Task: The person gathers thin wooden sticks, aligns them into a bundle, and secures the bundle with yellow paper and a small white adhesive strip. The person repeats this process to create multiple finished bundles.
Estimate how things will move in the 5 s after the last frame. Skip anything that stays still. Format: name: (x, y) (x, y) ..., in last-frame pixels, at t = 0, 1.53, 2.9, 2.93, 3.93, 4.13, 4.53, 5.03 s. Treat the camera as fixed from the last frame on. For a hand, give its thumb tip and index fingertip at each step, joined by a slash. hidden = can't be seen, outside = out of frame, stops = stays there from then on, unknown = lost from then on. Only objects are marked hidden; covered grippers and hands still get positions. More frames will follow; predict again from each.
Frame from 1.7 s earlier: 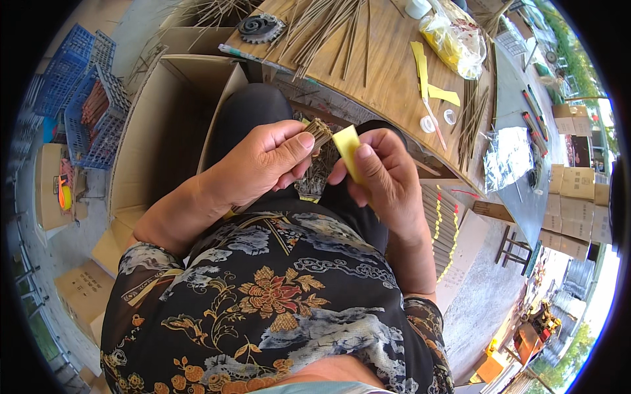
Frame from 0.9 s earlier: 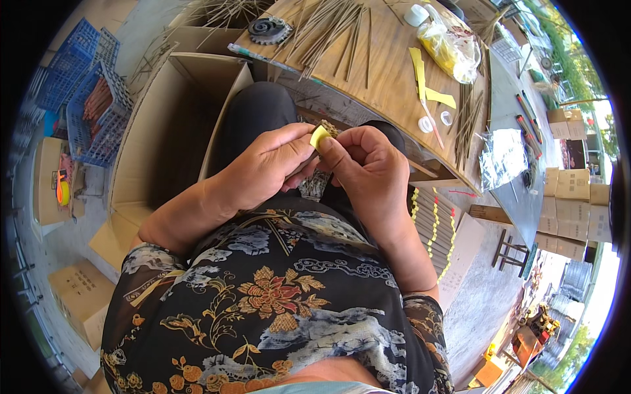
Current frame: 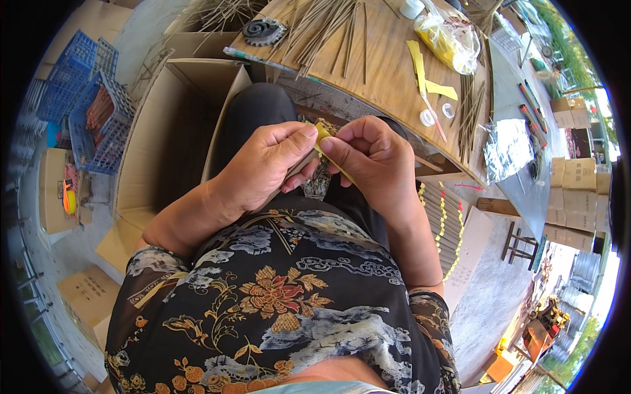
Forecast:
bundle of thin wooden sticks: (294, 169) (325, 199) (319, 200) (319, 200) (316, 189) (327, 199) (345, 224) (351, 228)
yellow paper strip: (324, 144) (340, 160) (361, 190) (361, 190) (346, 153) (347, 159) (364, 191) (394, 204)
left hand: (312, 126)/(327, 153) (351, 168)/(341, 134) (349, 152)/(366, 175) (351, 153)/(365, 176) (338, 144)/(341, 134) (338, 144)/(347, 135) (357, 174)/(365, 166) (391, 180)/(412, 187)
right hand: (325, 143)/(337, 145) (359, 189)/(350, 171) (370, 186)/(357, 173) (370, 186)/(358, 174) (345, 168)/(350, 177) (367, 184)/(367, 181) (380, 217)/(393, 210) (389, 223)/(412, 209)

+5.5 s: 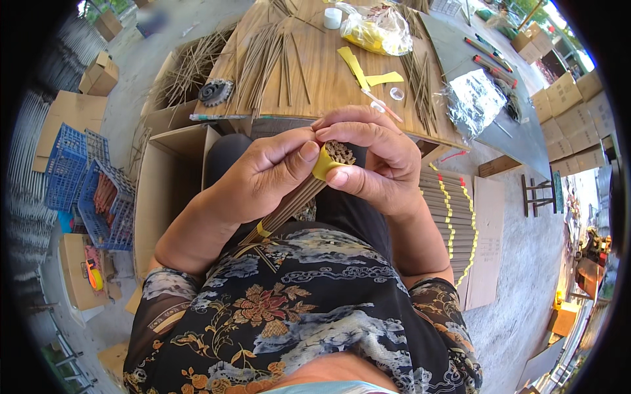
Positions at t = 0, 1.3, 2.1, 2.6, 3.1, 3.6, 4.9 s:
bundle of thin wooden sticks: (291, 204) (318, 107) (304, 114) (288, 128) (275, 136) (271, 134) (284, 123)
yellow paper strip: (326, 165) (333, 73) (311, 63) (288, 68) (273, 68) (266, 68) (282, 68)
small flat glue spatula: (382, 105) (375, 102) (337, 84) (307, 87) (290, 84) (289, 92) (382, 75)
left hand: (311, 155)/(331, 153) (322, 63)/(336, 74) (293, 59)/(316, 61) (271, 63)/(298, 61) (258, 65)/(285, 60) (251, 65)/(279, 57) (259, 65)/(289, 61)
right hand: (327, 185)/(325, 138) (386, 112)/(393, 112) (356, 108)/(347, 103) (326, 121)/(319, 94) (314, 118)/(309, 86) (314, 123)/(307, 98) (400, 99)/(400, 90)

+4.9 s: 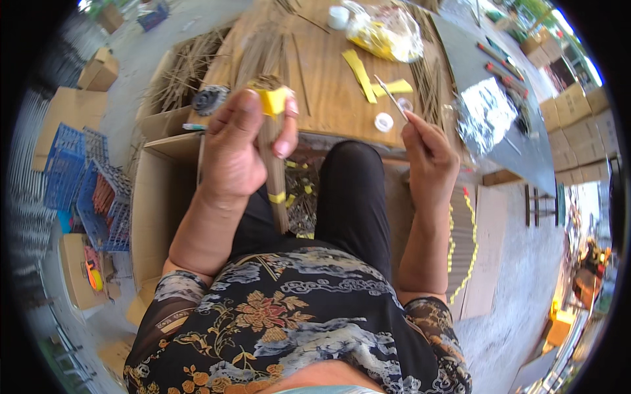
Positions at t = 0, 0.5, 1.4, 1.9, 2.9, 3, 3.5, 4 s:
bundle of thin wooden sticks: (273, 169) (307, 140) (305, 136) (304, 134) (291, 162) (291, 163) (291, 161) (297, 146)
yellow paper strip: (271, 100) (307, 89) (306, 84) (304, 82) (295, 94) (295, 94) (297, 92) (296, 77)
small flat glue spatula: (391, 98) (394, 127) (393, 129) (388, 124) (320, 114) (320, 111) (328, 106) (388, 103)
left hand: (242, 97)/(280, 90) (284, 78)/(320, 88) (285, 78)/(313, 82) (285, 77)/(313, 77) (277, 89)/(309, 83) (276, 90)/(309, 84) (274, 88)/(305, 82) (272, 71)/(306, 75)
right hand: (410, 127)/(410, 114) (407, 132)/(405, 133) (405, 132)/(405, 135) (403, 129)/(400, 130) (353, 127)/(343, 130) (353, 125)/(341, 128) (358, 132)/(350, 120) (399, 126)/(400, 120)

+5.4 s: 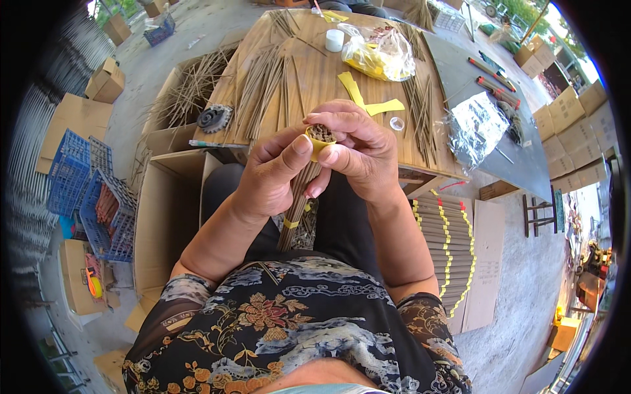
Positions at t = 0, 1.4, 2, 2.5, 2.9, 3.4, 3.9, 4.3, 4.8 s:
bundle of thin wooden sticks: (299, 197) (261, 134) (374, 145) (378, 138) (377, 130) (263, 166) (262, 176) (253, 177) (256, 153)
yellow paper strip: (318, 148) (139, 93) (218, 138) (252, 166) (276, 181) (335, 260) (337, 273) (322, 261) (313, 246)
left hand: (298, 138)/(337, 136) (126, 106)/(151, 83) (217, 140)/(231, 130) (267, 175)/(259, 159) (281, 172)/(280, 142) (199, 80)/(224, 56) (196, 73)/(216, 70) (188, 80)/(208, 72) (131, 145)/(190, 80)
right hand: (317, 158)/(313, 123) (256, 214)/(261, 176) (426, 161)/(407, 110) (451, 132)/(414, 109) (438, 108)/(404, 102) (286, 198)/(306, 184) (253, 194)/(273, 188) (251, 182)/(265, 168) (239, 169)/(243, 154)

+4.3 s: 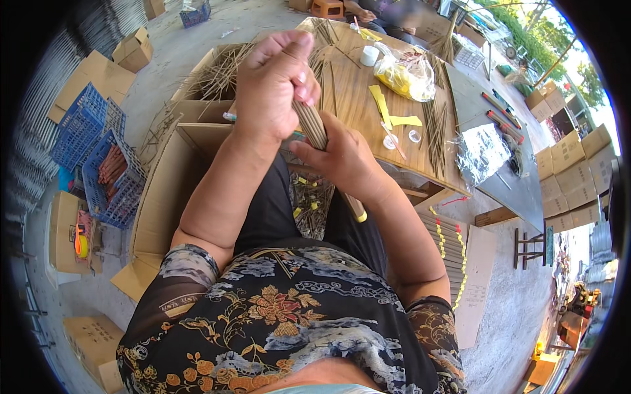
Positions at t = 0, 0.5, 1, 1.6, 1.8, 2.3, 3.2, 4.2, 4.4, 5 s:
bundle of thin wooden sticks: (315, 133) (316, 118) (311, 108) (272, 247) (277, 271) (280, 260) (294, 183) (281, 170) (280, 170) (277, 175)
yellow paper strip: (361, 217) (349, 208) (308, 246) (244, 299) (223, 316) hidden hidden hidden hidden hidden
yellow paper strip: (405, 121) (405, 121) (405, 121) (405, 121) (405, 121) (405, 121) (405, 121) (416, 119) (414, 118) (386, 87)
left hand: (302, 37)/(311, 40) (249, 58)/(290, 40) (356, 96)/(343, 80) (359, 211)/(360, 197) (353, 249)/(345, 250) (338, 229)/(340, 235) (321, 152)/(324, 173) (311, 140)/(313, 160) stops
right hand: (304, 142)/(317, 136) (299, 128)/(303, 118) (293, 142)/(296, 122) (327, 215)/(345, 171) (333, 223)/(347, 213) (333, 215)/(344, 209) (391, 125)/(392, 126) (390, 115)/(394, 117) (391, 112)/(393, 114) (395, 98)/(394, 96)

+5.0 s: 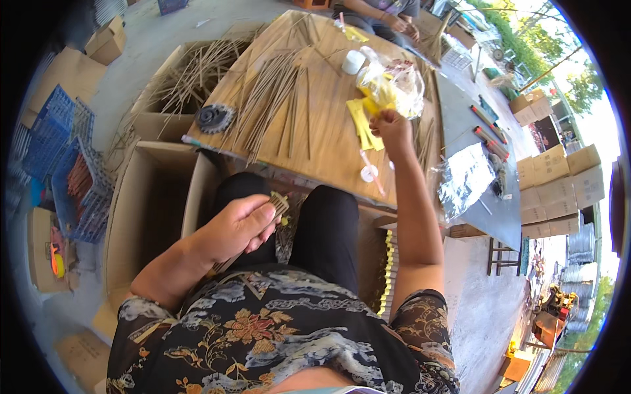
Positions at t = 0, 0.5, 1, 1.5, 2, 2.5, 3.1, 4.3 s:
bundle of thin wooden sticks: (240, 246) (231, 278) (234, 284) (239, 284) (255, 279) (264, 283) (271, 282) (282, 300)
yellow paper strip: (373, 108) (306, 264) (270, 255) (270, 258) (276, 257) (283, 268) (289, 264) (300, 277)
left hand: (276, 206)/(279, 223) (262, 232)/(274, 240) (262, 253)/(280, 249) (254, 249)/(284, 238) (262, 249)/(289, 250) (272, 257)/(298, 248) (274, 255)/(296, 243) (302, 286)/(307, 229)
right hand: (382, 122)/(380, 119) (309, 248)/(300, 242) (277, 259)/(280, 261) (275, 262)/(280, 263) (278, 262)/(290, 266) (288, 271)/(296, 274) (290, 268)/(299, 270) (311, 293)/(304, 277)

